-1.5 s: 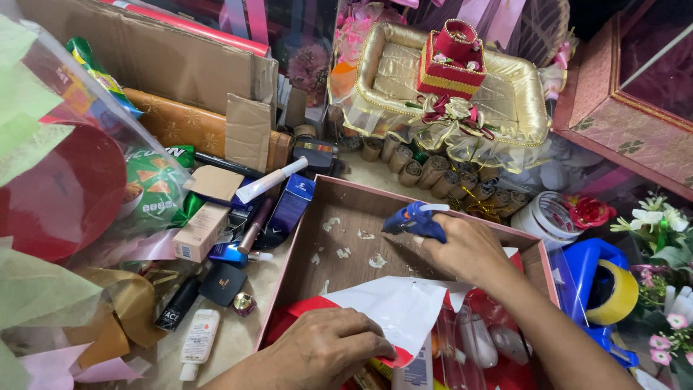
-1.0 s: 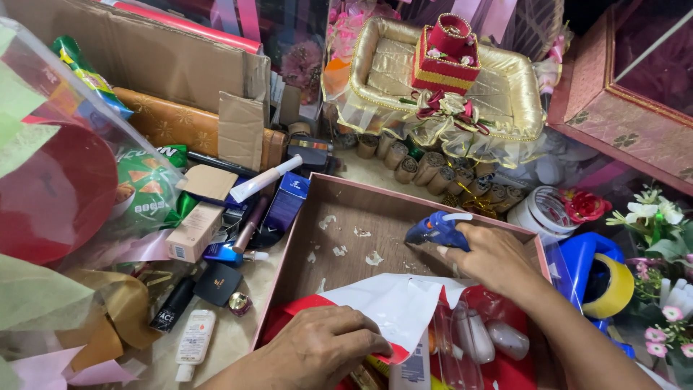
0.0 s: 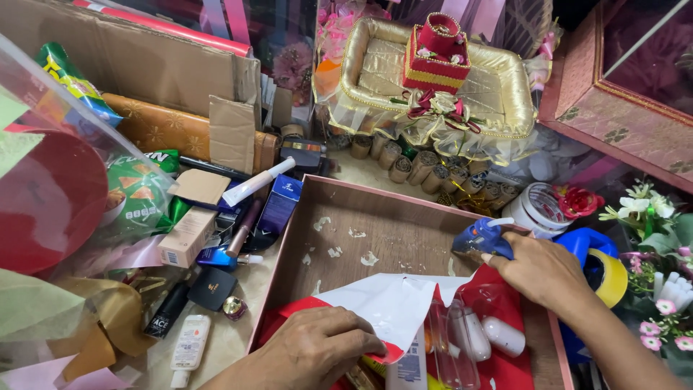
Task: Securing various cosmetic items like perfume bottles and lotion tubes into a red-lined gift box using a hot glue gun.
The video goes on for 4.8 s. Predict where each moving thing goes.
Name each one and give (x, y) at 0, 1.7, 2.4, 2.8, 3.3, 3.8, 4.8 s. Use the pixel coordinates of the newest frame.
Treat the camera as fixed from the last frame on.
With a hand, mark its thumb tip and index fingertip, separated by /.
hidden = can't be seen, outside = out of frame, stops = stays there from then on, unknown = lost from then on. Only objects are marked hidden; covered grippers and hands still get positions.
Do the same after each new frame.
blue hot glue gun: (484, 238) hidden outside outside outside hidden hidden
red paper liner with white back: (398, 314) (401, 301) (402, 307) (398, 299) (409, 305) (395, 298) (391, 300)
clear glass perfume bottle: (450, 347) (450, 347) (450, 347) (450, 347) (450, 347) (450, 347) (436, 228)
left hand: (370, 348)/(381, 347) (311, 205)/(312, 196) (395, 225)/(386, 217) (394, 219)/(388, 216) (395, 218)/(391, 214) (395, 216)/(388, 213) (383, 206)/(383, 205)

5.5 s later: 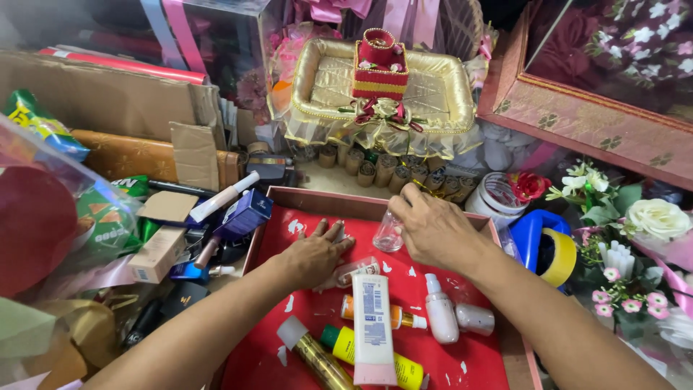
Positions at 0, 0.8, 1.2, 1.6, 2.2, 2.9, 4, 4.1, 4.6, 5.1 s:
white and pink lotion tube: (372, 329) (372, 329) (372, 329) (374, 325) (367, 327) (386, 302) (318, 266) stops
gold spray can with white cap: (314, 356) (314, 356) (314, 356) (314, 356) (314, 356) (314, 356) (294, 338) (288, 334) (291, 315) (291, 315)
yellow bottle with green cap: (376, 358) (376, 358) (376, 358) (376, 358) (376, 358) (383, 366) (368, 361) (356, 350) (320, 309) (331, 315)
orange tube with white nozzle: (383, 314) (383, 314) (383, 314) (383, 314) (383, 314) (383, 314) (354, 313) (357, 312) (348, 295) (358, 301)
pale pink spray bottle: (441, 312) (441, 312) (441, 312) (441, 312) (441, 312) (441, 312) (371, 280) stops
short pale pink capped container: (474, 319) (474, 319) (474, 319) (474, 319) (474, 319) (474, 319) (395, 280) (398, 282) (401, 276) (401, 276)
small slim clear spray bottle: (351, 273) (351, 273) (351, 273) (353, 274) (347, 286) (305, 237) stops
left hand: (343, 269)/(352, 242) (325, 265)/(314, 229) (329, 303)/(339, 261) (333, 285)/(344, 262) (317, 312)/(338, 268) (380, 333)/(373, 295) (384, 351)/(383, 345) (377, 347)/(378, 341) (381, 350)/(386, 339) (468, 382)/(471, 377)
right hand: (402, 230)/(397, 214) (404, 228)/(391, 182) (426, 237)/(418, 198) (388, 351)/(358, 332) (420, 308)/(395, 282) (503, 280)/(493, 263) (391, 294)/(382, 250) (413, 271)/(405, 250) (458, 257)/(453, 238) (474, 253)/(468, 235)

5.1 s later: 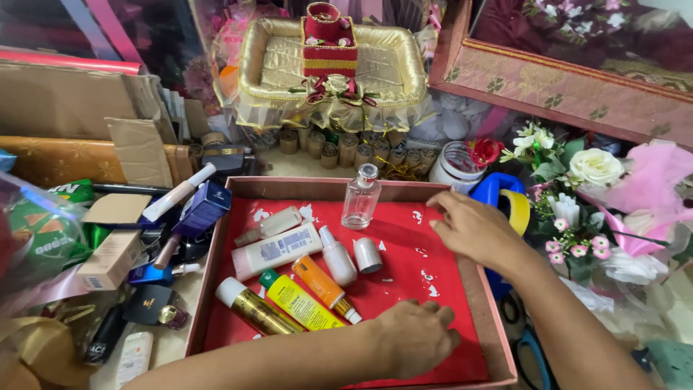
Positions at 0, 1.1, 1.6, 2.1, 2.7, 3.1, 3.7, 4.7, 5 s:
blue hot glue gun: hidden hidden hidden (643, 373) (643, 373) (643, 373) (643, 373) outside (651, 384)
red paper liner with white back: (341, 287) (340, 287) (343, 286) (338, 285) (335, 286) (330, 286) (316, 288) stops
left hand: (441, 345)/(444, 340) (484, 377)/(493, 379) (485, 371)/(497, 374) (451, 338)/(457, 342) (446, 286)/(441, 274) (426, 285)/(432, 278) (397, 268)/(421, 270) (372, 281)/(389, 279) (376, 294)/(382, 255)
right hand: (437, 223)/(431, 207) (533, 302)/(513, 287) (545, 314)/(525, 298) (494, 327)/(485, 289) (446, 340)/(432, 303) (424, 344)/(414, 308) outside/(646, 374) outside outside

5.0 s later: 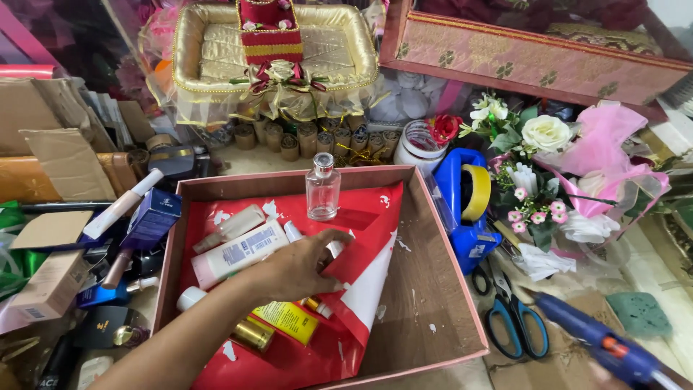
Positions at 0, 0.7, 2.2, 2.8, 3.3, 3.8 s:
blue hot glue gun: (602, 340) (405, 308) (418, 215) (406, 320) (413, 281) (589, 305)
left hand: (339, 286)/(344, 245) (336, 308)/(323, 309) (326, 307)/(305, 306) (299, 280)/(289, 281) (300, 280)/(289, 282) (397, 310)/(393, 298)
right hand: (638, 355)/(641, 338) (424, 329)/(428, 309) (428, 235)/(444, 224) (419, 343)/(418, 328) (420, 298)/(428, 282) (572, 323)/(585, 330)

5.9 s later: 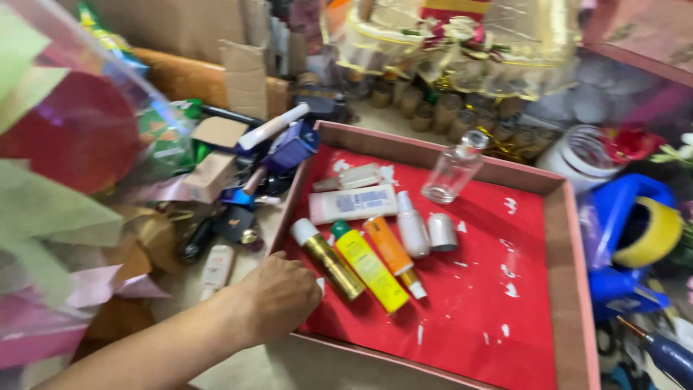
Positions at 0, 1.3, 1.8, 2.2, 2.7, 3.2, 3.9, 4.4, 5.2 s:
blue hot glue gun: hidden hidden hidden hidden (455, 242) (434, 235) (385, 258) (342, 245) (348, 263)
red paper liner with white back: (428, 265) (423, 261) (424, 266) (426, 266) (414, 242) (406, 235) (407, 219) (398, 207) (398, 214)
left hand: (302, 301)/(302, 304) (299, 272)/(289, 283) (307, 262)/(327, 236) (339, 203)/(337, 195) (370, 154)/(354, 168) (366, 154)/(353, 167) (371, 149)/(359, 164) (363, 146)/(362, 156) (363, 147)/(360, 159)

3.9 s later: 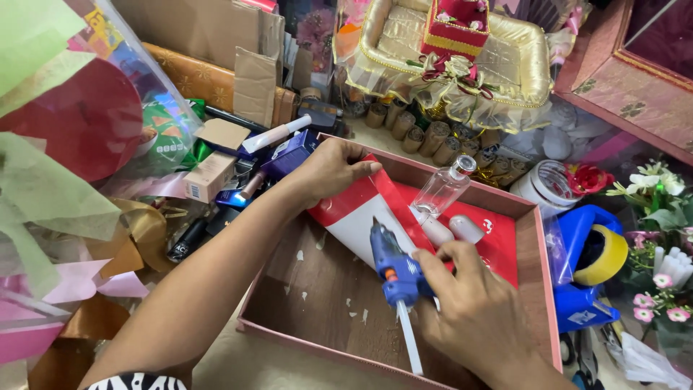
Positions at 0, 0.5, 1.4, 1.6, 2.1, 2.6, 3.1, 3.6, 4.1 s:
blue hot glue gun: (395, 268) (353, 253) (356, 271) (383, 260) (393, 313) (447, 334) (454, 356) (457, 381) outside
red paper liner with white back: (412, 233) (403, 221) (403, 228) (405, 229) (414, 247) (413, 246) (419, 252) (417, 253) (422, 261)
left hand: (381, 165)/(369, 179) (375, 162)/(371, 172) (375, 163)/(369, 174) (377, 161)/(373, 172) (380, 159)/(374, 169) (379, 160)/(375, 167) (376, 160)/(373, 165) (370, 159)/(371, 165) (349, 185)/(350, 192)
right hand: (414, 287)/(418, 253) (376, 266)/(392, 260) (384, 288)/(395, 280) (391, 282)/(423, 272) (420, 332)/(430, 319) (458, 357)/(486, 337) (463, 379)/(495, 369) outside/(487, 369) outside/(512, 388)

